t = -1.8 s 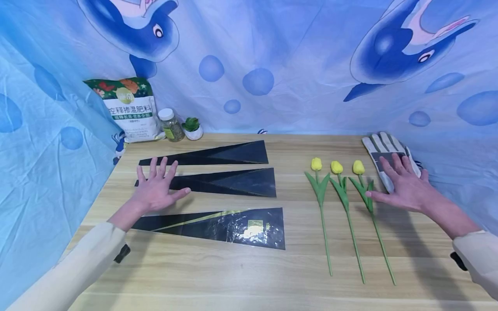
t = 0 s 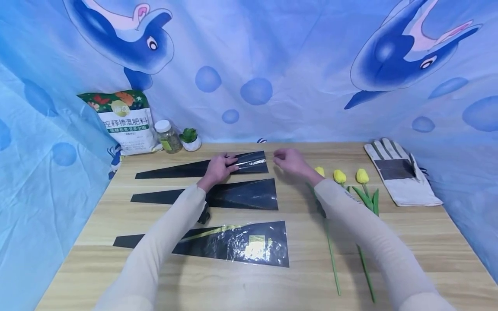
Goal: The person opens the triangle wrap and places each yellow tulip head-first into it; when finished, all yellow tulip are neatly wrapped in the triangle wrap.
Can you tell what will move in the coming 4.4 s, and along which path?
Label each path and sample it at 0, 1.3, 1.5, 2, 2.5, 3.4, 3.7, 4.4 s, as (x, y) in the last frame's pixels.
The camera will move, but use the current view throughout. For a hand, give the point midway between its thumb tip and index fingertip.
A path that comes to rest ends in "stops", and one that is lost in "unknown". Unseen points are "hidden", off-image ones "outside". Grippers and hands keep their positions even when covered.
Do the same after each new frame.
right hand: (270, 157) (262, 161) (262, 161) (260, 163) (260, 162) (261, 164) (262, 163) (268, 163)

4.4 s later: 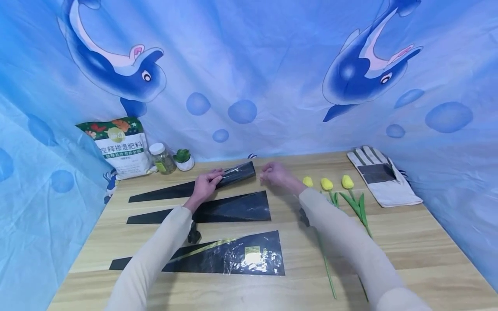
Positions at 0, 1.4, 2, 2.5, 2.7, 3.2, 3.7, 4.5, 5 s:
yellow tulip with green stem: (317, 229) (317, 229) (315, 226) (314, 225) (314, 226) (307, 218) (304, 204) (304, 169) (304, 161)
right hand: (258, 175) (319, 221) (313, 221) (311, 222) (310, 222) (301, 211) (299, 198) (303, 166) (303, 159)

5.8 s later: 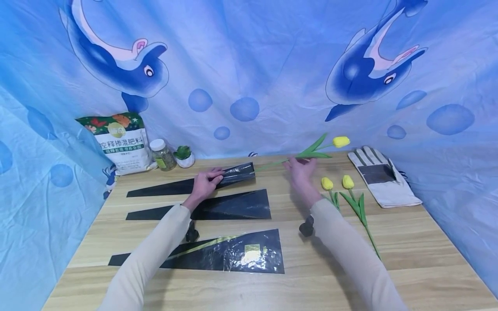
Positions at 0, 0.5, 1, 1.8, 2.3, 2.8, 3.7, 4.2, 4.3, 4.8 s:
yellow tulip with green stem: (296, 157) (292, 159) (288, 160) (285, 160) (282, 162) (278, 165) (269, 168) (262, 171) (260, 171) (256, 171)
right hand: (293, 155) (290, 156) (290, 157) (289, 156) (291, 156) (295, 157) (285, 163) (278, 167) (276, 168) (270, 170)

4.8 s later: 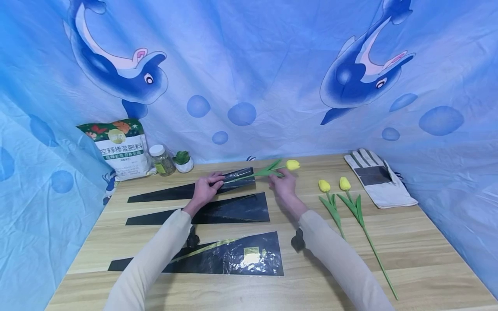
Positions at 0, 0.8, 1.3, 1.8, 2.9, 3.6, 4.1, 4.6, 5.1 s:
yellow tulip with green stem: (254, 175) (245, 177) (244, 177) (245, 178) (242, 179) (231, 182) (222, 183) (217, 184) (216, 184)
right hand: (268, 172) (258, 175) (258, 176) (262, 177) (280, 173) (267, 175) (258, 177) stops

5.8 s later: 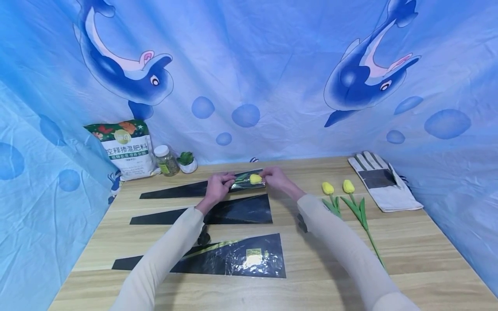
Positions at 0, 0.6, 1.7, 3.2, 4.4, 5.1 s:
left hand: (230, 180) (231, 180) (230, 178) (238, 210) (237, 206) (237, 205)
right hand: (258, 179) (257, 180) (273, 182) (276, 201) (269, 200) (268, 191)

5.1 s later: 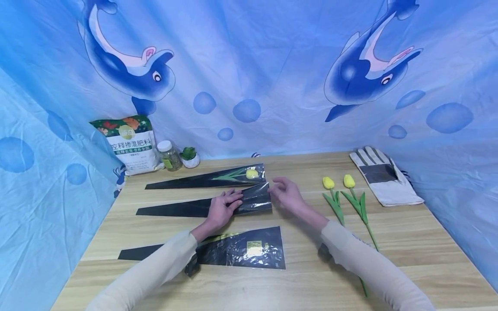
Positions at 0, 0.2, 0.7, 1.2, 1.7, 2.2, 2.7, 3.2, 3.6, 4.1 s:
right hand: (268, 186) (263, 186) (263, 185) (267, 186) (266, 194) (262, 191) (257, 185) (260, 185) (277, 178) (326, 185)

